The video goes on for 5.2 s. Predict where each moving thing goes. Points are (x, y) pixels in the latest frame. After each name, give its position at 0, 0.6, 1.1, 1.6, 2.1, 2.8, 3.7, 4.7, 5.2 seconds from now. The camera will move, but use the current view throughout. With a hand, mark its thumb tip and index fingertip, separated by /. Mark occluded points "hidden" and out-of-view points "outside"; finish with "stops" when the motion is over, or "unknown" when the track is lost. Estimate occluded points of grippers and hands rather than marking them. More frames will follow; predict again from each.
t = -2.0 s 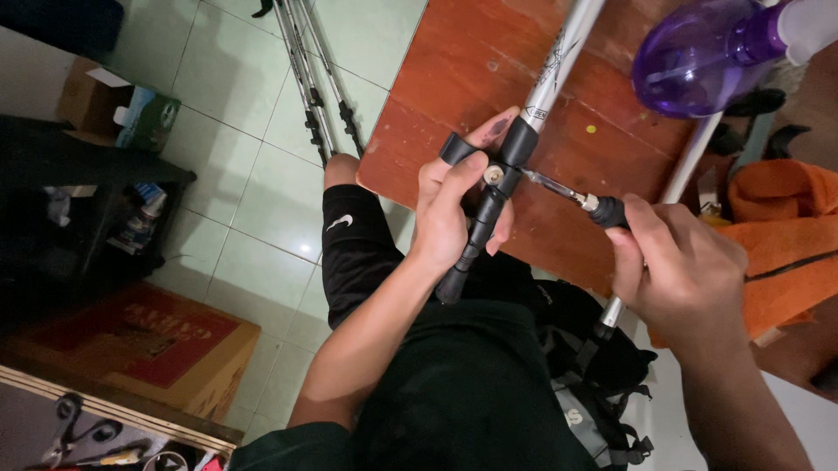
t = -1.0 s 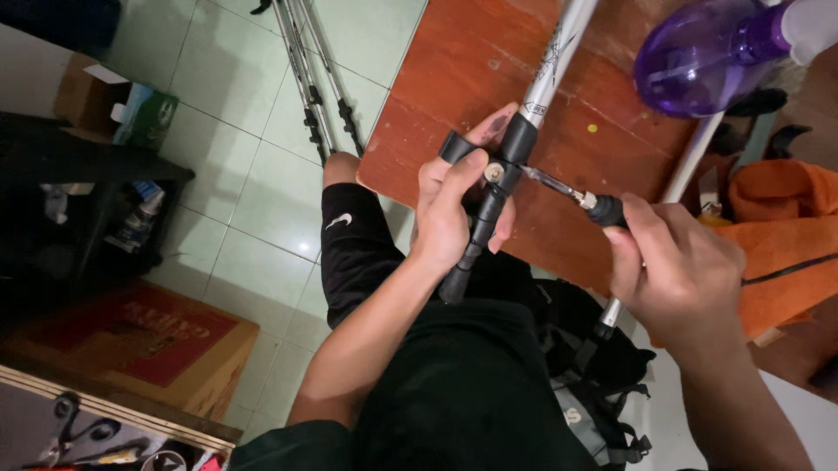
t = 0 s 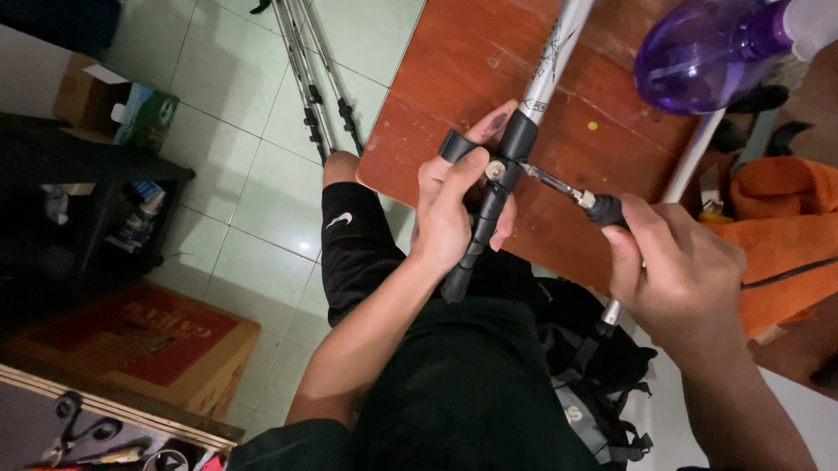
silver trekking pole with black clamp: (529, 113) (528, 112) (528, 111) (533, 114) (530, 114) (545, 120) (548, 123) (552, 130) (553, 130)
soldering iron with black grip: (605, 209) (609, 211) (610, 213) (607, 212) (613, 213) (630, 216) (627, 214) (637, 214) (635, 218)
left hand: (485, 153)/(511, 109) (482, 151)/(514, 111) (483, 151)/(512, 108) (487, 153)/(515, 109) (484, 151)/(516, 112) (494, 153)/(527, 114) (495, 153)/(533, 118) (501, 158)/(536, 122) (502, 156)/(538, 122)
right hand: (623, 223)/(622, 202) (626, 222)/(625, 204) (627, 224)/(630, 206) (622, 225)/(626, 207) (633, 227)/(635, 207) (648, 226)/(652, 208) (643, 226)/(646, 211) (660, 222)/(663, 209) (658, 226)/(661, 215)

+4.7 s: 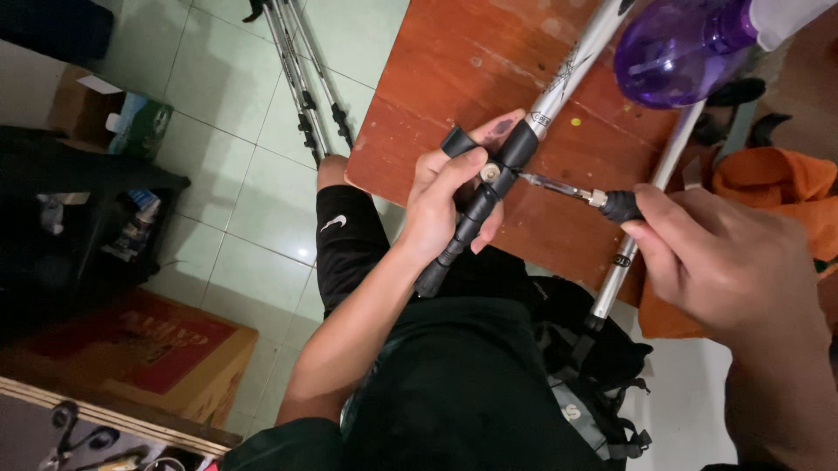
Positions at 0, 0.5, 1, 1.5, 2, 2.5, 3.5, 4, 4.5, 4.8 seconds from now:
silver trekking pole with black clamp: (533, 124) (534, 125) (536, 122) (529, 118) (526, 114) (530, 118) (516, 109) stops
soldering iron with black grip: (621, 205) (619, 209) (624, 210) (617, 213) (606, 215) (616, 212) (590, 217) stops
left hand: (484, 153)/(518, 117) (484, 151)/(520, 118) (488, 150)/(521, 115) (481, 149)/(514, 111) (479, 147)/(509, 111) (479, 148)/(515, 114) (470, 144)/(502, 104) stops
right hand: (643, 213)/(645, 199) (640, 216)/(644, 206) (641, 226)/(655, 210) (631, 229)/(642, 209) (619, 231)/(627, 207) (631, 227)/(639, 209) (603, 233)/(610, 212) stops

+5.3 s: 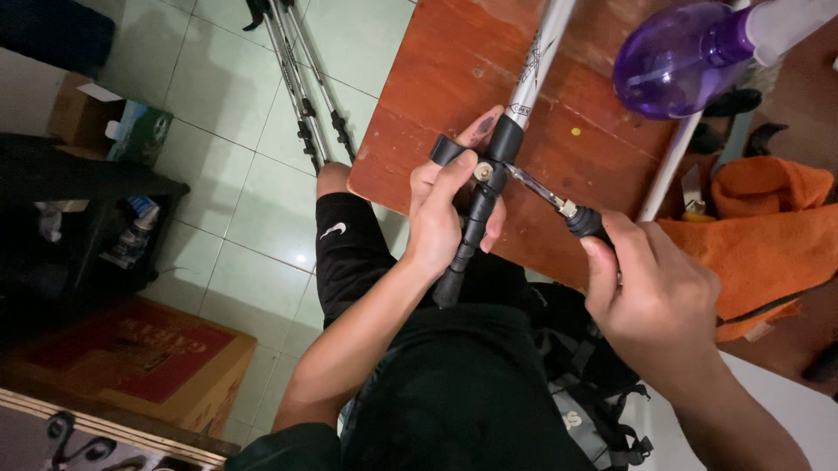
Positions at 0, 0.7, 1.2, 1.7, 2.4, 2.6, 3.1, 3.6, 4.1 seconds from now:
silver trekking pole with black clamp: (516, 116) (518, 120) (527, 128) (535, 137) (538, 136) (540, 140) (539, 138) stops
soldering iron with black grip: (585, 222) (597, 226) (614, 221) (625, 211) (623, 199) (630, 203) (622, 201) (621, 206) (626, 201)
left hand: (470, 153)/(500, 114) (471, 156)/(501, 116) (480, 161)/(511, 123) (485, 165)/(520, 129) (488, 165)/(521, 130) (489, 166)/(525, 138) (491, 165)/(526, 138) (488, 164)/(521, 133) (485, 162)/(520, 129)
right hand: (596, 239)/(603, 218) (610, 243)/(617, 228) (630, 236)/(638, 219) (646, 226)/(650, 208) (644, 207)/(647, 193) (648, 205)/(651, 190) (645, 208)/(647, 198) (638, 215)/(641, 199) (645, 208)/(640, 193)

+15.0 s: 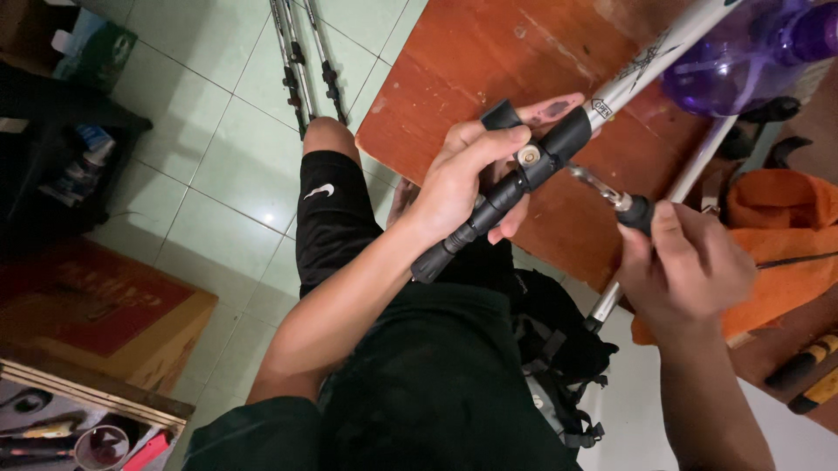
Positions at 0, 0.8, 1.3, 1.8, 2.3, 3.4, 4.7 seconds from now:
right hand: (627, 226)/(659, 205) (630, 239)/(652, 220) (619, 230)/(641, 215) (622, 229)/(643, 211) (621, 229)/(643, 212) (621, 225)/(643, 213) (624, 223)/(637, 209)

